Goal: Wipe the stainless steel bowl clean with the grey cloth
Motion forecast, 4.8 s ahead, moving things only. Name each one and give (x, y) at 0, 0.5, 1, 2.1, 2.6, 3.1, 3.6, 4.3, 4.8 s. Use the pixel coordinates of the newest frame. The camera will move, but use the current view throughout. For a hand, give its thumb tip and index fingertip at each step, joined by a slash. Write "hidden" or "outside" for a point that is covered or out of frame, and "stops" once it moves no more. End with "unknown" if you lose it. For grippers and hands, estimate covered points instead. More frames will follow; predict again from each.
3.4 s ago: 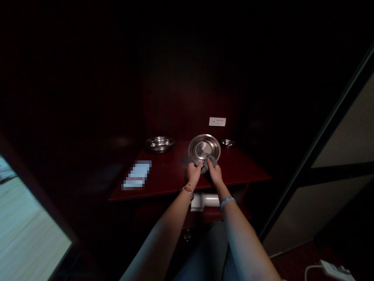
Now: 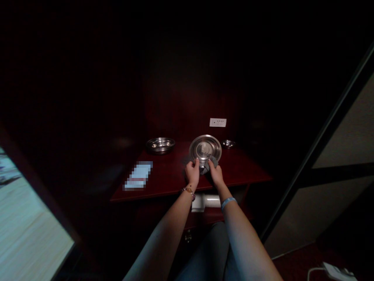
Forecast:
stainless steel bowl: (205, 149) (205, 149) (203, 150) (204, 149) (205, 150) (198, 148) (195, 149) stops
grey cloth: (210, 165) (209, 164) (209, 165) (210, 164) (210, 165) (203, 161) stops
left hand: (198, 159)/(199, 166) (203, 162)/(201, 168) (195, 159)/(197, 162) (200, 161)/(194, 156) (198, 159)/(194, 158) (195, 159)/(194, 160) (197, 161)/(196, 164) stops
right hand: (210, 161)/(207, 163) (209, 161)/(206, 163) (208, 161)/(205, 164) (208, 161)/(206, 162) (209, 161)/(206, 161) (202, 159)/(198, 162) stops

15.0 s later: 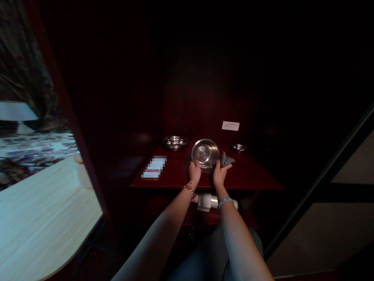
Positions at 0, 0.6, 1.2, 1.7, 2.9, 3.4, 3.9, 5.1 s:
stainless steel bowl: (205, 154) (211, 158) (214, 160) (206, 157) (208, 158) (206, 156) (207, 155) (212, 160)
grey cloth: (226, 160) (213, 156) (209, 157) (210, 166) (214, 161) (209, 167) (210, 159) (210, 159)
right hand: (220, 161)/(226, 160) (213, 163)/(216, 156) (210, 166)/(213, 153) (208, 169)/(202, 166) (214, 167)/(210, 160) (208, 166)/(203, 165) (214, 161)/(214, 152) (209, 168)/(204, 160)

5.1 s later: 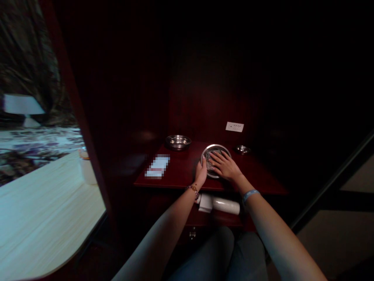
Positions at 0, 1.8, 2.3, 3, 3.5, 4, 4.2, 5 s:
stainless steel bowl: (216, 161) hidden (215, 158) (218, 157) (211, 151) (205, 154) (205, 157) (205, 161)
grey cloth: (213, 160) (232, 158) (220, 176) (220, 175) (218, 166) (222, 161) (222, 159) (204, 152)
right hand: (213, 169)/(208, 161) (231, 163)/(232, 156) (219, 167)/(217, 165) (223, 165)/(220, 162) (225, 164)/(221, 158) (225, 165)/(225, 158) (223, 166)/(224, 158) (209, 165)/(203, 154)

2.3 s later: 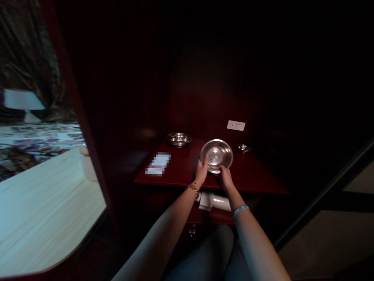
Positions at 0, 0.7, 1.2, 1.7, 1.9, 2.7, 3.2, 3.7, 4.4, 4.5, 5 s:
stainless steel bowl: (216, 156) (219, 156) (212, 149) (206, 152) (206, 155) (206, 159) (205, 159) (204, 160) (206, 160) (205, 160) (199, 157)
grey cloth: (220, 175) (221, 173) (219, 164) (223, 159) (223, 158) (205, 150) (215, 156) (207, 155) stops
left hand: (207, 156)/(206, 154) (213, 170)/(222, 167) (213, 165)/(218, 161) (203, 153)/(206, 152) (201, 152)/(204, 151) (202, 155)/(204, 154) (197, 153)/(201, 151) (197, 153)/(202, 152) (200, 153)/(205, 153) (199, 153)/(205, 153) (188, 152)/(193, 149)
right hand: (220, 166)/(218, 164) (223, 163)/(221, 160) (226, 162)/(222, 157) (226, 164)/(226, 157) (224, 164)/(225, 156) (210, 163)/(204, 152) (218, 165)/(216, 154) (211, 170)/(205, 159) (213, 168)/(209, 156) (213, 169)/(208, 157) (214, 168)/(211, 155)

